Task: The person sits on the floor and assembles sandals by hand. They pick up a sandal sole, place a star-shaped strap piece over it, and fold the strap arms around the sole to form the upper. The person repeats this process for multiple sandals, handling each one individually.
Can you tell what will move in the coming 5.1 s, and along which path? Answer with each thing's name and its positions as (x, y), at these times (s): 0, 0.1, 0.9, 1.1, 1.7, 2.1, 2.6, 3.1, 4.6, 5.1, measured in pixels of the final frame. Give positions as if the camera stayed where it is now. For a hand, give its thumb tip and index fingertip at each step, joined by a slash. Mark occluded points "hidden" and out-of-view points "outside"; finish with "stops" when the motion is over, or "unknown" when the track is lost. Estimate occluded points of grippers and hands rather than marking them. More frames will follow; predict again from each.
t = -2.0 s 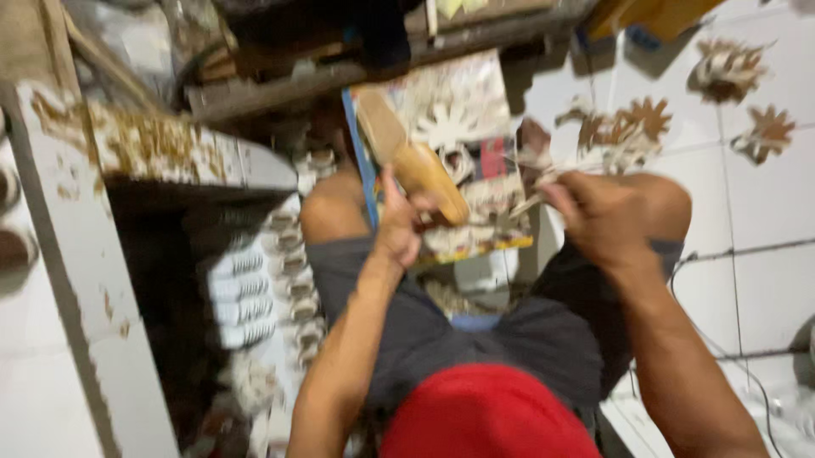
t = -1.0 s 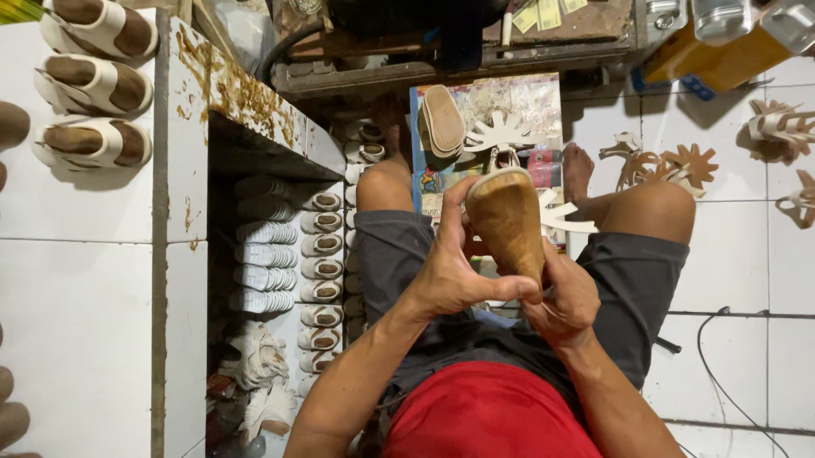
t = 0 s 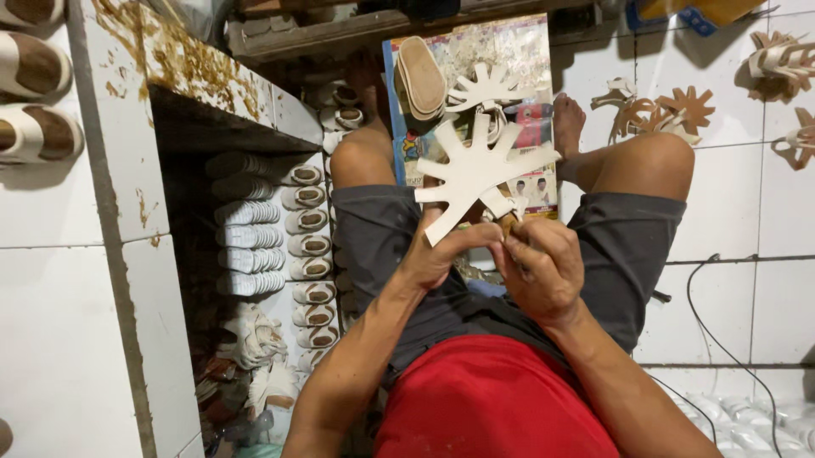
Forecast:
wooden shoe last with sandal sole: (484, 210) (477, 212) (496, 300) (493, 321) (487, 364) (486, 356) (488, 353) (487, 358) (454, 338) (458, 340)
white star-shaped strap upper: (478, 174) (478, 171) (495, 273) (491, 292) (493, 360) (483, 333) (489, 321) (487, 326) (445, 321) (458, 348)
left hand: (487, 233)/(481, 192) (497, 228)/(491, 189) (496, 333)/(480, 240) (498, 357)/(486, 266) (497, 444)/(478, 324) (490, 407)/(477, 310) (484, 344)/(480, 313) (477, 344)/(475, 309) (428, 329)/(424, 295) (439, 347)/(442, 308)
right hand: (495, 235)/(512, 239) (494, 236)/(513, 240) (508, 283)/(510, 276) (504, 305)/(508, 302) (501, 381)/(526, 354) (489, 349)/(486, 324) (500, 343)/(488, 317) (502, 348)/(487, 313) (483, 314)/(475, 322) (478, 337)/(450, 302)

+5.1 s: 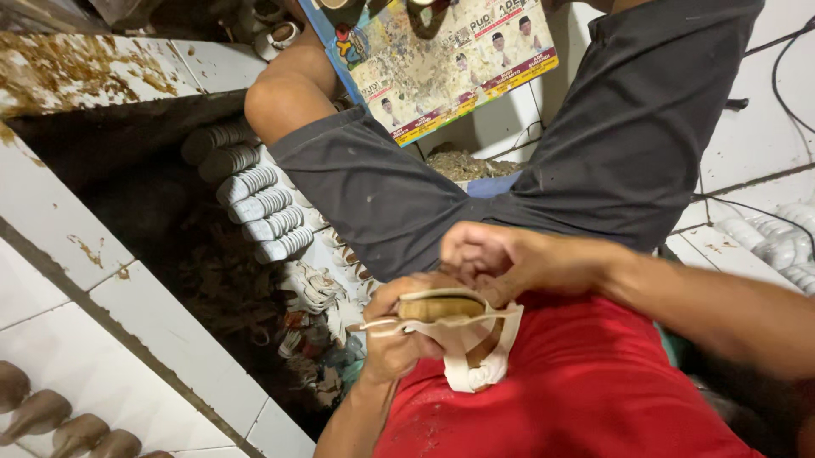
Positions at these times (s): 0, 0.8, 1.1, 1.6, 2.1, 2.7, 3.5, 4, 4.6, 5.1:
wooden shoe last with sandal sole: (456, 324) (494, 281) (521, 267) (512, 260) (493, 275) (533, 274) (476, 296) (476, 302) (458, 299) (451, 288)
white star-shaped strap upper: (458, 335) (493, 254) (526, 243) (525, 230) (491, 243) (545, 255) (475, 270) (488, 290) (467, 285) (464, 281)
left hand: (434, 342)/(430, 288) (475, 288)/(475, 226) (497, 264)/(484, 245) (463, 238)/(477, 235) (451, 246)/(471, 231) (481, 253)/(497, 245) (468, 273)/(459, 233) (483, 294)/(463, 253) (464, 297)/(449, 252) (463, 287)/(446, 243)
right hand: (483, 310)/(443, 269) (510, 270)/(496, 234) (541, 251)/(523, 214) (538, 240)/(518, 198) (501, 258)/(483, 213) (576, 261)/(541, 226) (490, 297)/(453, 200) (476, 229)/(490, 236) (483, 241)/(469, 221) (495, 237)/(469, 234)

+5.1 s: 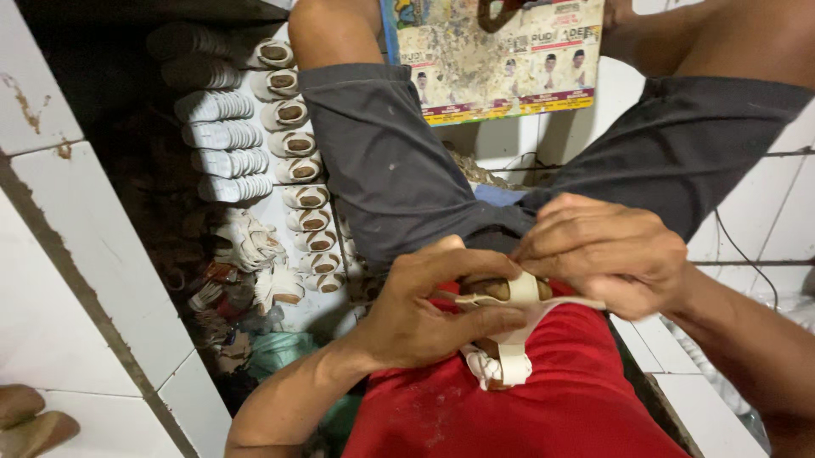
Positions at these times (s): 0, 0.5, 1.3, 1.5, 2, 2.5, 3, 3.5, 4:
wooden shoe last with sandal sole: (499, 318) (508, 353) (462, 296) (464, 300) (477, 323) (489, 310) (492, 321) (510, 322) (522, 328)
white star-shaped strap upper: (516, 314) (517, 359) (463, 286) (461, 288) (480, 329) (496, 298) (495, 315) (523, 309) (531, 320)
left hand: (512, 321)/(509, 268) (501, 383)/(499, 331) (445, 286)/(441, 238) (437, 288)/(435, 243) (459, 328)/(464, 271) (482, 298)/(483, 248) (487, 316)/(490, 256) (527, 315)/(489, 217) (496, 280)/(508, 278)
right hand: (561, 278)/(537, 267) (541, 359)/(536, 332) (505, 254)/(490, 235) (496, 244)/(484, 245) (496, 286)/(457, 213) (547, 285)/(537, 243) (512, 256)/(510, 267) (564, 303)/(570, 182) (575, 313)/(589, 177)

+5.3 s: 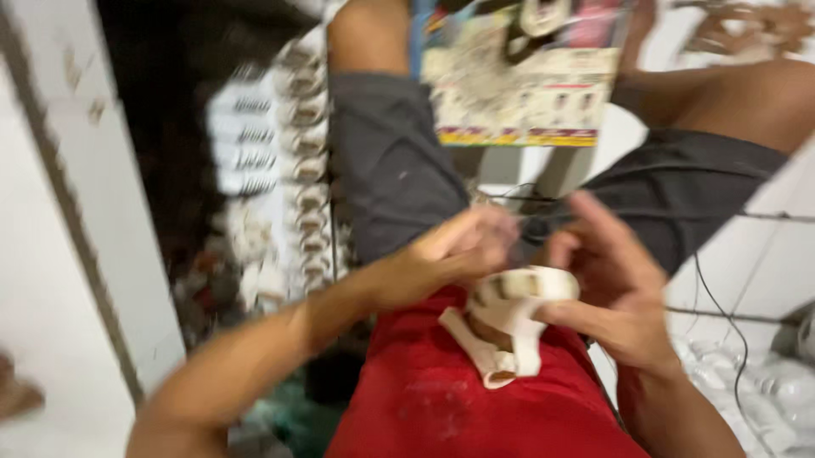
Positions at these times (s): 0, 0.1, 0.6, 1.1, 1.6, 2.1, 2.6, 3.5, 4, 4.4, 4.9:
wooden shoe last with sandal sole: (512, 321) (494, 303) (527, 157) (519, 188) (524, 172) (509, 280) (495, 180) (434, 154) (459, 183) (469, 207) (474, 128)
white star-shaped strap upper: (520, 313) (495, 281) (492, 127) (490, 162) (489, 143) (489, 308) (484, 236) (433, 198) (452, 232) (452, 248) (445, 112)
left hand: (502, 294)/(525, 246) (495, 300)/(514, 255) (504, 131)/(518, 119) (494, 184)/(496, 132) (495, 157)/(509, 135) (480, 227)/(545, 255) (450, 155)/(517, 138) (403, 136)/(442, 117) (411, 140)/(483, 137) (447, 169)/(493, 163) (416, 158)/(421, 89)
right hand: (541, 315)/(576, 196) (512, 280)/(538, 180) (534, 202)/(579, 150) (518, 247)/(566, 214) (515, 246)/(583, 167) (545, 311)/(515, 234) (542, 221)/(572, 162) (491, 249)/(518, 247) (519, 191)/(518, 182) (550, 224)/(533, 116) (537, 161)/(523, 94)

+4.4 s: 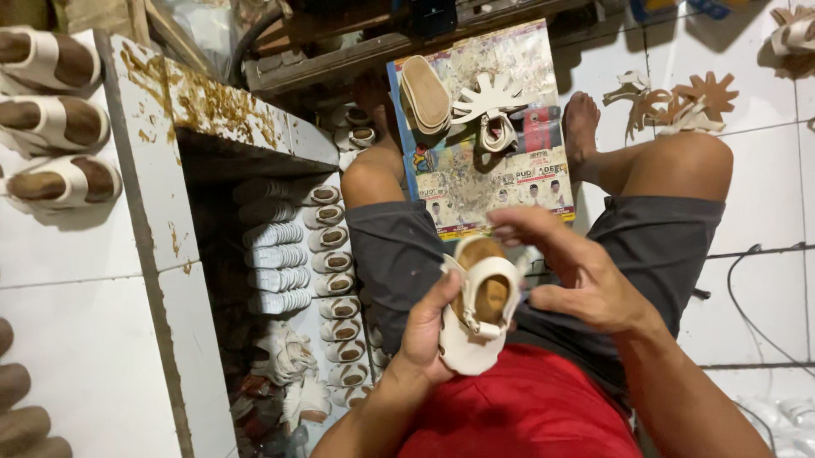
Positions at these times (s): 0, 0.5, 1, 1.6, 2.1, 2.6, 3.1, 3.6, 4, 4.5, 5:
wooden shoe last with sandal sole: (480, 299) (468, 239) (440, 200) (415, 153) (421, 147) (434, 149) (459, 173) (460, 168) (454, 167) (449, 155) (450, 139)
white star-shaped strap upper: (474, 337) (443, 232) (420, 191) (399, 144) (406, 142) (420, 139) (452, 159) (453, 154) (448, 152) (443, 144) (437, 131)
left hand: (455, 272)/(491, 261) (427, 270)/(423, 218) (437, 198)/(431, 181) (418, 143)/(415, 136) (440, 155)/(429, 139) (435, 141)/(436, 135) (467, 162)/(466, 147) (471, 156)/(468, 146) (462, 154)/(462, 144) (455, 151)/(457, 142) (443, 138)/(446, 134)
right hand: (536, 302)/(504, 226) (521, 254)/(500, 207) (442, 212)/(446, 163) (385, 139)/(394, 90) (412, 139)/(419, 100) (433, 146)/(433, 114) (473, 175)/(467, 158) (472, 158)/(464, 142) (465, 166)/(457, 148) (468, 164)/(460, 142) (464, 165)/(474, 121)

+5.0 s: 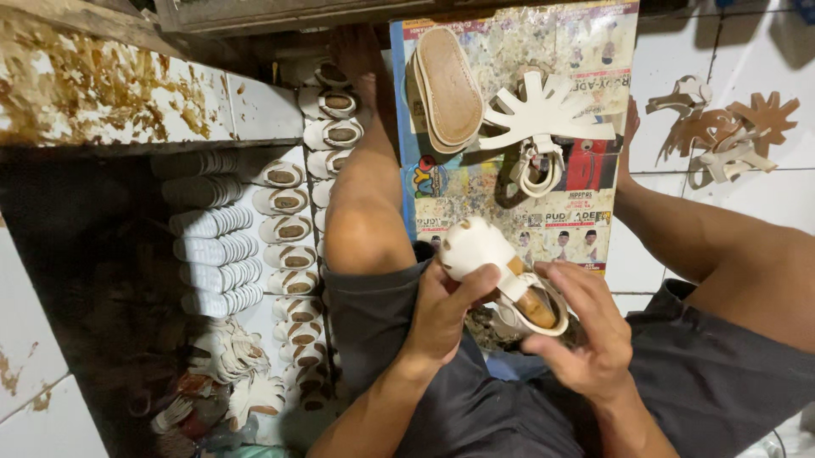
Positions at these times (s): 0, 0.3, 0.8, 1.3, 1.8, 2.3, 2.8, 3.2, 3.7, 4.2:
wooden shoe last with sandal sole: (500, 276) (495, 283) (506, 285) (503, 283) (523, 357) outside outside outside outside outside
white star-shaped strap upper: (480, 254) (467, 265) (477, 270) (474, 268) (487, 335) outside outside outside outside outside
left hand: (490, 273)/(489, 247) (473, 284)/(473, 257) (516, 319)/(502, 268) (508, 312)/(497, 267) (494, 349)/(492, 310) outside outside outside outside outside
right hand: (522, 335)/(552, 272) (515, 335)/(535, 291) (533, 326)/(552, 275) (521, 319)/(541, 266) (559, 399)/(579, 350) outside outside outside outside outside

